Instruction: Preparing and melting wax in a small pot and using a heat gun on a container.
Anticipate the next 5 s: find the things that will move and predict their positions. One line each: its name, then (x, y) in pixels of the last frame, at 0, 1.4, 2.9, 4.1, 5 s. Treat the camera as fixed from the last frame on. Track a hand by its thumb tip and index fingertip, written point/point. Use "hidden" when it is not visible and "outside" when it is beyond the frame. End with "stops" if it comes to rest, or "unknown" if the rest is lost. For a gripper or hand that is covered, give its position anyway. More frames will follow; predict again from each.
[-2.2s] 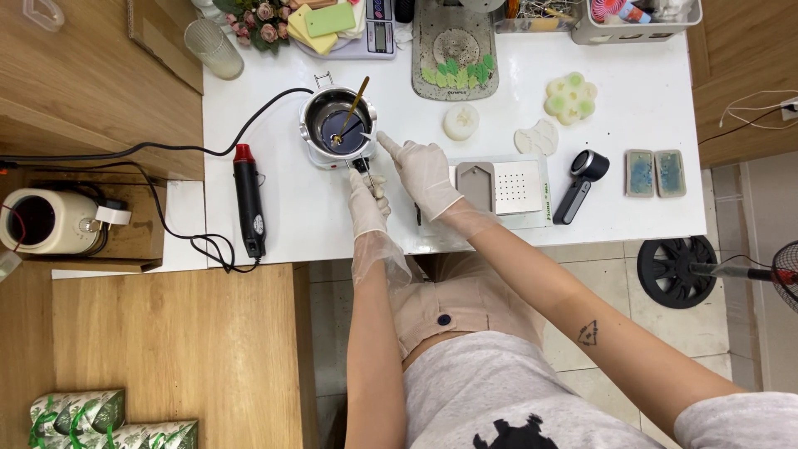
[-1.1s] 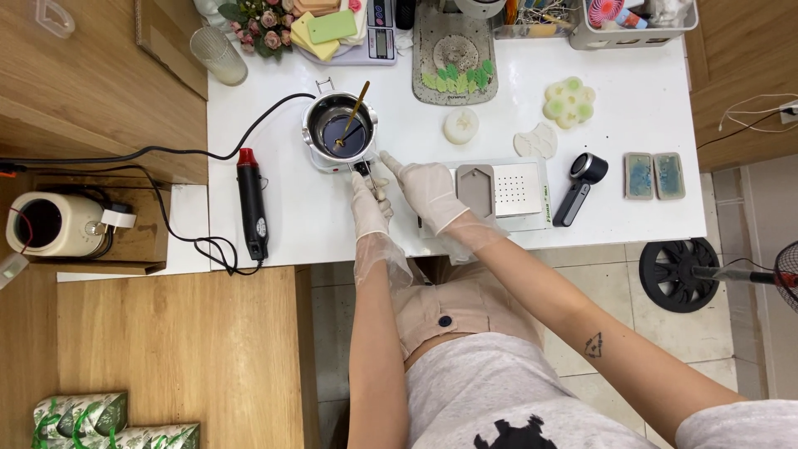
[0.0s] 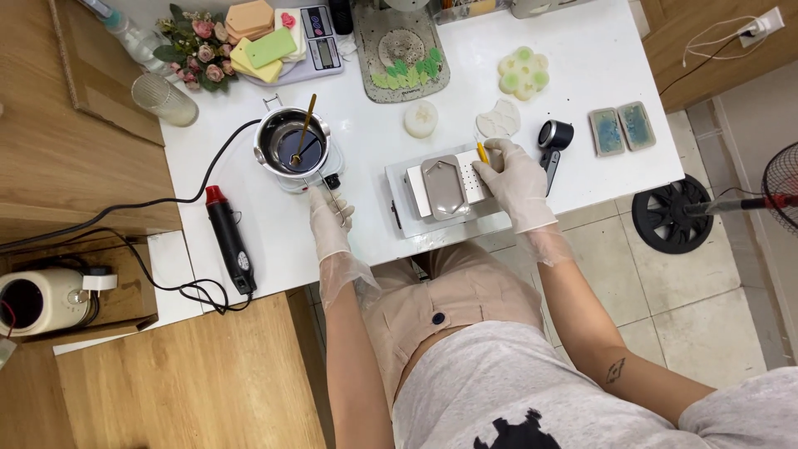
black heat gun with red nozzle: (231, 242) (228, 263) (392, 133) (391, 133) (384, 129)
yellow craft knife: (483, 155) (500, 168) stops
left hand: (307, 190)/(336, 195) (256, 295)/(235, 312) (391, 233)/(391, 180) (388, 230)/(389, 174) (389, 229)/(390, 173)
right hand: (474, 167)/(488, 147) (323, 295)/(275, 291) (378, 132)/(407, 106) (378, 132)/(410, 107) (370, 130)/(399, 101)

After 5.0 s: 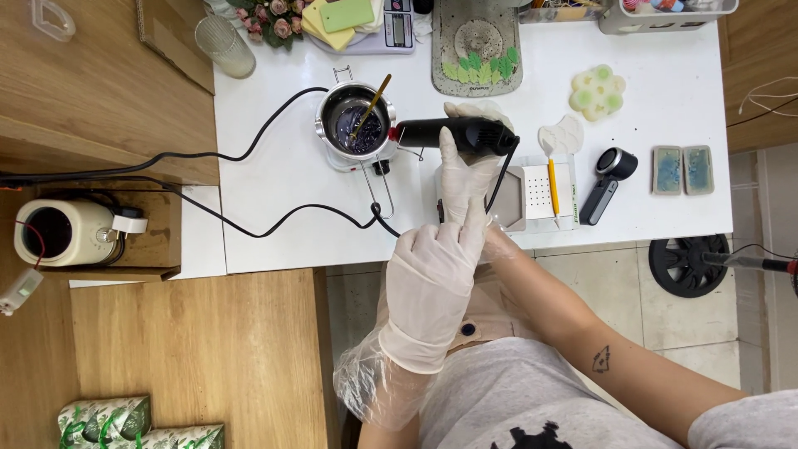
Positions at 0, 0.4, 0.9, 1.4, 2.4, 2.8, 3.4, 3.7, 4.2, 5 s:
black heat gun with red nozzle: (451, 135) (449, 138) (455, 128) (444, 125) (447, 128) (444, 134) (335, 257) (301, 263) (315, 268) (305, 250)
left hand: (455, 244)/(473, 191) (460, 243)/(472, 193) (456, 244)/(469, 192) (454, 245)/(465, 192) (452, 252)/(463, 197) (448, 254)/(459, 202) (269, 322)/(343, 284) (284, 331)/(330, 331) (296, 307)/(335, 299) (313, 269)/(323, 268)
right hand: (440, 134)/(477, 111) (438, 137)/(474, 113) (441, 128)/(476, 106) (431, 126)/(467, 100) (424, 135)/(466, 103) (423, 140)/(469, 109) (332, 272)/(315, 248) (313, 320)/(291, 341) (333, 293)/(290, 302) (348, 260)/(319, 199)

